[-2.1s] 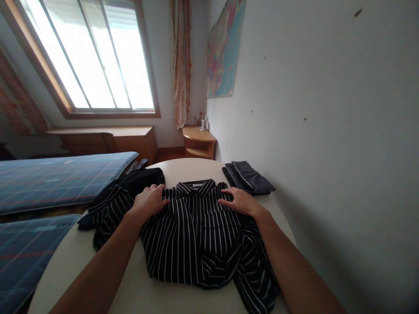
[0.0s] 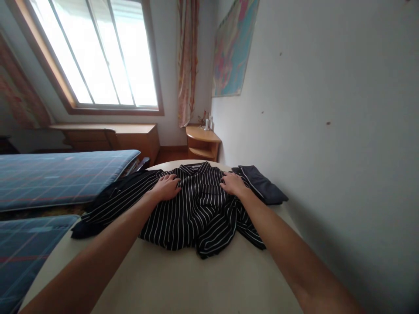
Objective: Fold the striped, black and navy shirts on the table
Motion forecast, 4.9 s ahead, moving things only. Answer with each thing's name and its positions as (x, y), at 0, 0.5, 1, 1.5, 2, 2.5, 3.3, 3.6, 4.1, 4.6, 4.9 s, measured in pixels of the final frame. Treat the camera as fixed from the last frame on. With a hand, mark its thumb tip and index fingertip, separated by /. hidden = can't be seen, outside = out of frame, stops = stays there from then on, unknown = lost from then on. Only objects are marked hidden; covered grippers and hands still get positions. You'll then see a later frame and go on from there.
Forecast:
left hand: (180, 188)/(181, 181) (192, 245)/(193, 215) (173, 216)/(174, 219) (182, 230)/(185, 220) (158, 209)/(159, 207) (162, 217)/(168, 203) (137, 191)/(139, 189) (167, 209)/(163, 194) (165, 215)/(168, 206) (166, 209)/(161, 196) (169, 237)/(177, 219)
right hand: (221, 184)/(221, 181) (207, 217)/(214, 215) (230, 204)/(228, 203) (240, 197)/(239, 195) (251, 194)/(250, 189) (235, 206)/(234, 207) (262, 190)/(260, 186) (244, 207)/(234, 200) (245, 202)/(241, 197) (251, 193)/(250, 181) (246, 207)/(236, 190)

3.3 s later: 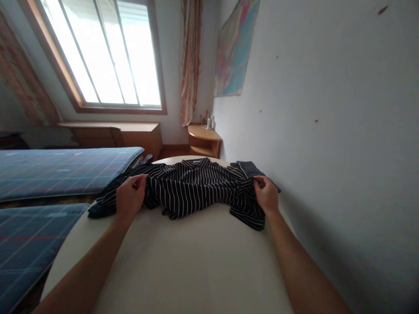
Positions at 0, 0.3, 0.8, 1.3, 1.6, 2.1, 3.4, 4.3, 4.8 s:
left hand: (145, 177)/(147, 176) (171, 194)/(168, 181) (169, 198)/(171, 191) (170, 193)/(165, 183) (172, 218)/(179, 203) (166, 197)/(170, 196) (162, 198)/(172, 196) (189, 233)/(195, 216) (187, 212)/(189, 213)
right hand: (255, 180)/(254, 177) (239, 194)/(230, 189) (240, 191)/(236, 186) (245, 182)/(245, 172) (241, 194)/(231, 179) (231, 207)/(220, 195) (235, 193)/(227, 195) (233, 195)/(225, 197) (230, 201)/(219, 196)

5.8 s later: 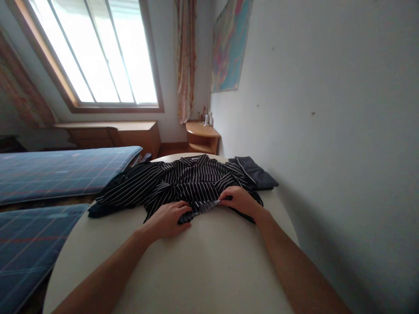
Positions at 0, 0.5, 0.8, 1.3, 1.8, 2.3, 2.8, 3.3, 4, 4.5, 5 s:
black shirt with white stripes: (192, 187) (193, 188) (193, 190) (193, 191) (193, 194) (193, 199) (193, 205) (191, 209) (191, 211) (191, 215) (194, 221)
left hand: (188, 224)/(193, 211) (186, 212)/(187, 216) (187, 221)/(192, 220) (190, 232)/(194, 231) (191, 217)/(194, 221) (192, 238)/(191, 235) (195, 251)/(199, 243) (199, 241)/(206, 225) (210, 260)/(225, 247) (211, 284)/(229, 255) (234, 306)/(246, 270)
right hand: (218, 202)/(219, 202) (220, 199)/(222, 209) (213, 211)/(214, 212) (206, 219)/(206, 219) (199, 232)/(199, 233) (220, 190)/(217, 184) (224, 190)/(222, 194) (224, 193)/(222, 194) (225, 201)/(221, 200) (236, 198)/(222, 196) (208, 203)/(207, 199)

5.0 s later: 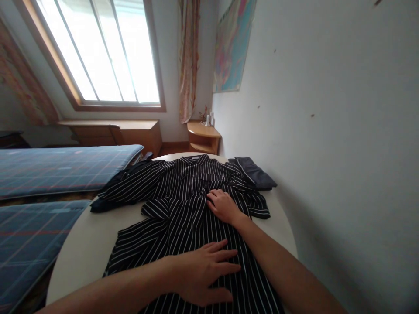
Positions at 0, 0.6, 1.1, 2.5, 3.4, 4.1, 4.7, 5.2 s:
left hand: (229, 299)/(242, 266) (226, 272)/(231, 242) (178, 205)/(178, 194) (180, 198)/(184, 193) (162, 214)/(156, 218) (155, 210)/(155, 212) (180, 232)/(183, 211) (157, 173)/(153, 165)
right hand: (208, 201)/(207, 198) (221, 208)/(215, 199) (209, 193)/(215, 193) (212, 198)/(207, 193) (216, 194)/(210, 189) (197, 222)/(194, 201) (195, 239)/(194, 210) (194, 220)/(191, 206)

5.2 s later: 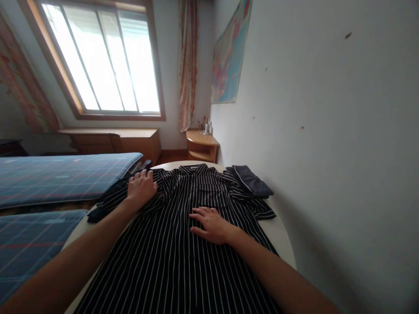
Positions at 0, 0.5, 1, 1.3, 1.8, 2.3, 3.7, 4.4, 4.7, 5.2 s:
black shirt with white stripes: (189, 231) (190, 223) (190, 215) (191, 218) (190, 221) (192, 217) (191, 222) stops
left hand: (155, 182)/(152, 174) (141, 163)/(139, 164) (159, 159)/(157, 160) (192, 191)/(188, 183) (186, 196)/(183, 188) (191, 179)/(191, 170) (207, 196)/(203, 188) (202, 192)/(203, 185) (202, 195)/(203, 188) (199, 189)/(201, 185)
right hand: (191, 230)/(189, 215) (228, 179)/(229, 174) (230, 163)/(232, 165) (226, 164)/(228, 160) (238, 165)/(240, 167) (219, 170)/(218, 169) (242, 196)/(237, 183) (219, 194)/(214, 193) (218, 188)/(218, 184) (226, 173)/(220, 166)

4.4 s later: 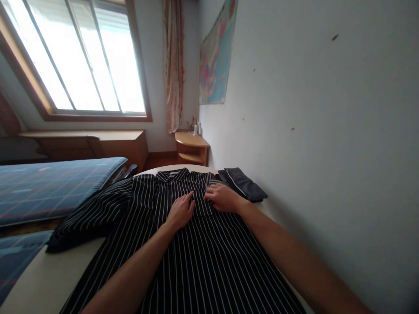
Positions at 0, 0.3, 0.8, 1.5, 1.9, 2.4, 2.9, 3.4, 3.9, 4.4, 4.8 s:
black shirt with white stripes: (182, 237) (182, 237) (181, 237) (178, 239) (179, 238) (180, 237) (177, 233) (176, 233) (177, 231) (181, 236) (180, 240)
left hand: (194, 201)/(194, 192) (194, 204)/(195, 196) (191, 198)/(192, 192) (181, 193)/(182, 193) (183, 202)/(182, 194) (192, 202)/(190, 201) (181, 193)/(187, 199) (188, 202)/(189, 197) (179, 195)/(179, 191) (180, 200)/(180, 194) (176, 202)/(178, 200)
right hand: (213, 203)/(207, 201) (211, 196)/(211, 191) (219, 179)/(212, 172) (214, 185)/(210, 181) (226, 196)/(219, 191) (223, 185)/(220, 187) (198, 178)/(199, 176) (201, 174)/(206, 171) (199, 181)/(205, 178) (203, 207)/(202, 197) (227, 203)/(219, 199)

